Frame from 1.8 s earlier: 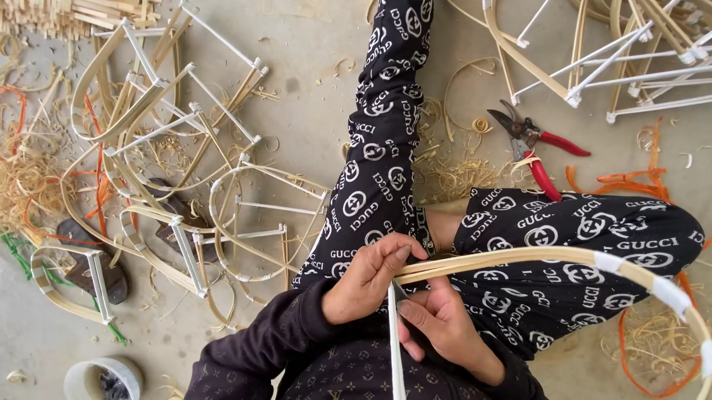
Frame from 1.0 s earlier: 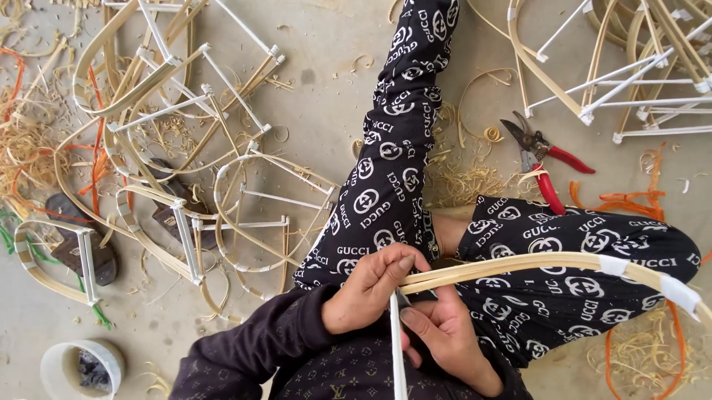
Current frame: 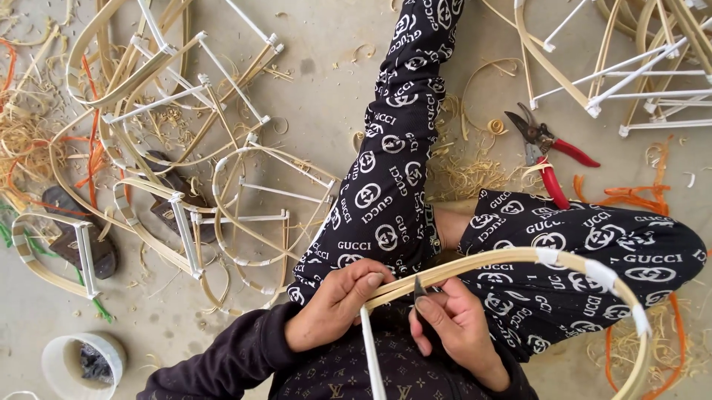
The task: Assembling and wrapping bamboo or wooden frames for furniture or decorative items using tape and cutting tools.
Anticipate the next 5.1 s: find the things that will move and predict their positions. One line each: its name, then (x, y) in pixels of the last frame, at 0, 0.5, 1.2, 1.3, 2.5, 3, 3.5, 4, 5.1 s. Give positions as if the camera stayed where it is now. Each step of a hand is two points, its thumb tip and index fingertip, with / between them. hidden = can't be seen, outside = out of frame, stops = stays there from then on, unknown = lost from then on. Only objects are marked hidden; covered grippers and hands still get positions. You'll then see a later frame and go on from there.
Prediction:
U-shaped bamboo frame with white crossbar: (510, 331) (523, 332) (518, 330) (533, 328) (508, 324) (497, 332) (517, 329) (453, 331) (460, 338)
knife with wooden handle: (432, 328) (434, 327) (423, 329) (417, 327) (430, 322) (423, 327) (406, 337) (423, 327) (421, 327)
left hand: (376, 276)/(389, 283) (397, 262)/(417, 263) (390, 268)/(406, 277) (399, 268)/(416, 275) (378, 277)/(394, 284) (374, 282)/(389, 292) (387, 276)/(402, 285) (340, 296)/(354, 303) (378, 289)/(379, 299)
right hand: (424, 301)/(414, 290) (426, 303)/(424, 271) (412, 308)/(412, 276) (405, 311)/(405, 274) (422, 298)/(415, 281) (416, 306)/(406, 293) (400, 317)/(391, 285) (425, 300)/(414, 280) (415, 303)/(409, 293)

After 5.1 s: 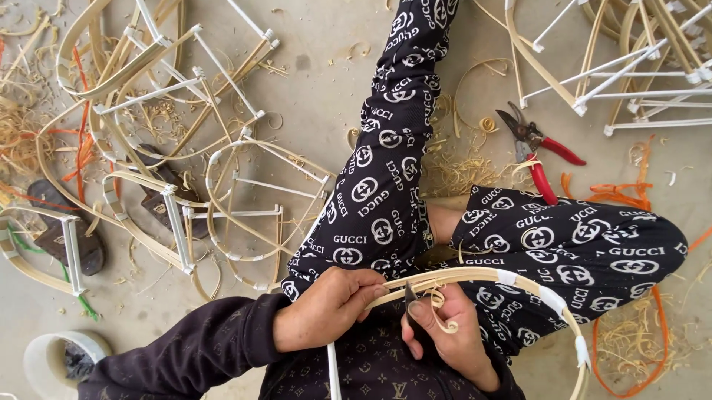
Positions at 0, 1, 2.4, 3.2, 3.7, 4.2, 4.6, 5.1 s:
U-shaped bamboo frame with white crossbar: (462, 339) (408, 332) (370, 317) (349, 321) (352, 321) (359, 298) (382, 296) (381, 286)
knife with wooden handle: (423, 328) (427, 311) (405, 308) hidden hidden (420, 299) (436, 290) (457, 278)
left hand: (382, 289)/(382, 300) (348, 298)/(363, 299) (372, 273)/(391, 270) (338, 303)/(352, 299) (333, 307)/(347, 301) (375, 277)/(389, 262) (391, 257)/(405, 245) (390, 251)/(406, 234)
right hand: (416, 304)/(410, 295) (400, 306)/(413, 264) (387, 288)/(388, 245) (384, 295)/(370, 293) (386, 297)/(377, 306) (398, 296)/(424, 247) (414, 287)/(423, 242) (411, 274)/(418, 231)

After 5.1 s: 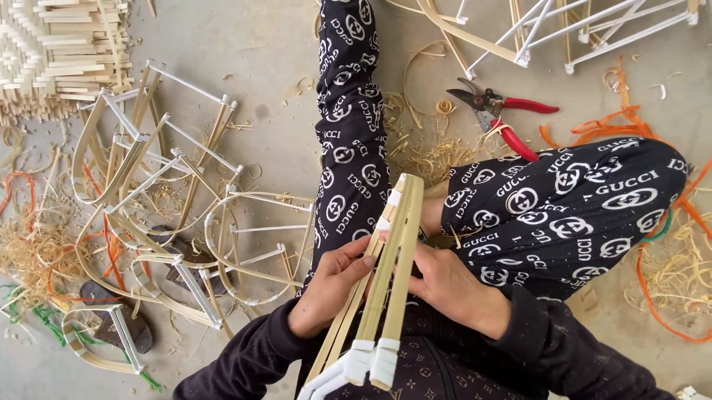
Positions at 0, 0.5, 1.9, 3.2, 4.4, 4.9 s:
U-shaped bamboo frame with white crossbar: (369, 294) (283, 227) (377, 319) (352, 326) (342, 332) (351, 331)
knife with wooden handle: (440, 266) (455, 247) (445, 325) (435, 327) (420, 330) (426, 331)
left hand: (372, 258)/(386, 237) (358, 228)/(374, 213) (366, 258)/(380, 244) (358, 268)/(374, 258) (343, 290)/(360, 280) (348, 284)/(363, 271)
right hand: (392, 275)/(385, 233) (409, 190)/(415, 146) (382, 265)/(377, 241) (380, 279)/(374, 251) (373, 288)/(363, 278) (373, 280)/(367, 270)

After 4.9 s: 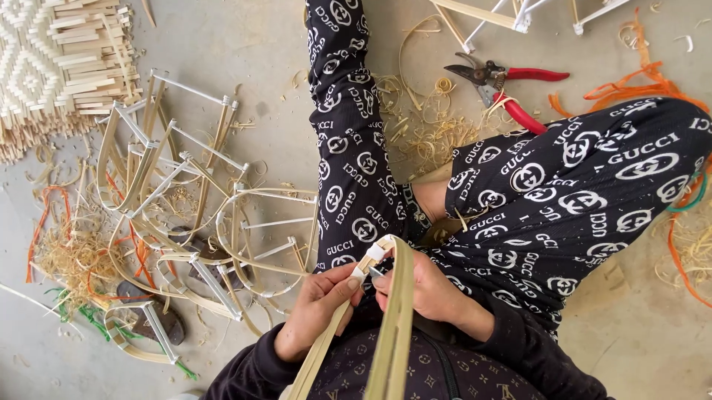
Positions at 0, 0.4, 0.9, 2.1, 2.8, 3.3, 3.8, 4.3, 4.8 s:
U-shaped bamboo frame with white crossbar: (358, 328) (355, 321) (356, 325) (280, 217) (369, 260) (429, 302) (415, 310) (414, 317) (383, 289)
knife with wooden handle: (434, 327) (432, 328) (429, 330) (448, 265) (476, 318) (471, 327) (464, 326) (454, 328) (463, 330)
left hand: (354, 281)/(370, 267) (351, 283)/(369, 269) (347, 295)/(365, 278) (358, 263)/(379, 255) (366, 254)/(381, 246) (369, 255)/(385, 251) (366, 264)/(384, 259) (368, 256)/(383, 253) (362, 262)/(379, 259)
right hand: (378, 276)/(373, 267) (375, 285)/(367, 267) (381, 288)/(369, 278) (402, 253)/(389, 216) (409, 261)/(390, 235) (392, 269)/(382, 240) (398, 267)/(383, 254) (389, 271)/(379, 257) (397, 269)/(384, 252)

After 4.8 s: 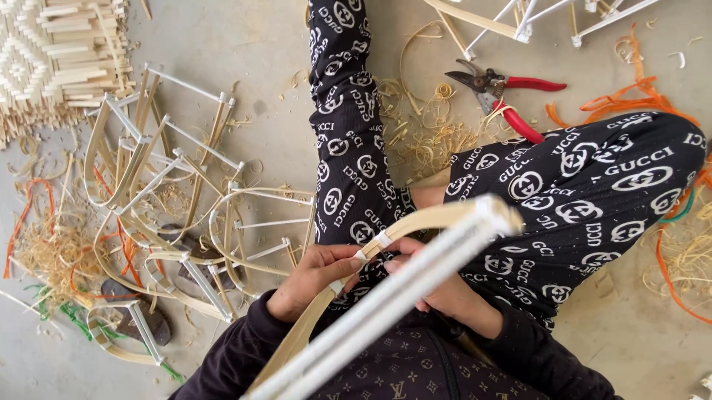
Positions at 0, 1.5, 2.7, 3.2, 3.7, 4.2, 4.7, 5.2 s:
U-shaped bamboo frame with white crossbar: (378, 289) (417, 282) (358, 167) (442, 132) (474, 1) stops
knife with wooden handle: (454, 331) (449, 334) (429, 271) (378, 267) stops
U-shaped bamboo frame with white crossbar: (261, 242) (261, 242) (261, 242) (261, 242) (261, 242) (203, 242) (326, 177) (324, 174)
left hand: (358, 262)/(373, 259) (369, 269)/(384, 260) (366, 258)/(382, 255) (334, 216)/(317, 189) (238, 246)/(229, 217) (195, 219)/(196, 206) (259, 259)/(243, 217) (259, 234)/(220, 186)
right hand: (392, 270)/(379, 252) (378, 278)/(373, 250) (413, 251)/(408, 215) (454, 196)/(443, 192) unknown

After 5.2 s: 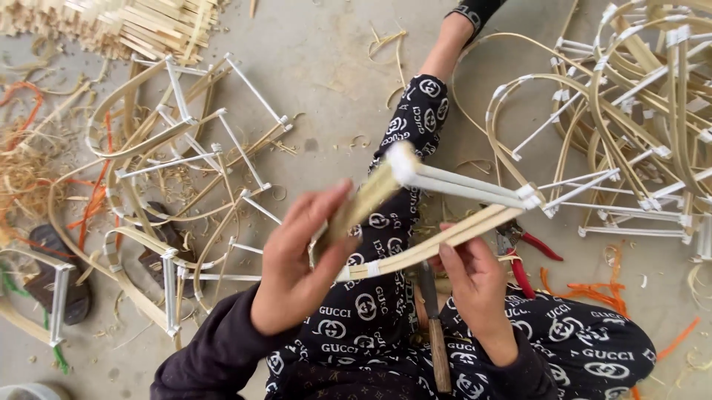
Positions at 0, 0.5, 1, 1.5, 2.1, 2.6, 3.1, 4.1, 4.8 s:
U-shaped bamboo frame with white crossbar: (423, 217) (380, 255) (490, 183) hidden hidden hidden hidden hidden hidden
U-shaped bamboo frame with white crossbar: (133, 111) (133, 111) (133, 111) (133, 111) (260, 137) (446, 262) (427, 222) (431, 264) (440, 252)
left hand: (355, 242)/(350, 185) (346, 186)/(354, 160) (325, 188)/(317, 152) (182, 152)/(162, 122) (223, 160)/(241, 150) (389, 318)/(420, 297) (322, 192)/(337, 158) (339, 170)/(396, 186) (372, 249)/(390, 237)
right hand: (445, 249)/(443, 229) (388, 344)/(405, 322) (526, 259)/(524, 249) (603, 220)/(596, 207) (452, 219)/(445, 195) (465, 230)/(445, 218) (489, 267)/(471, 228) (474, 369)/(474, 319) (458, 259)/(469, 235)

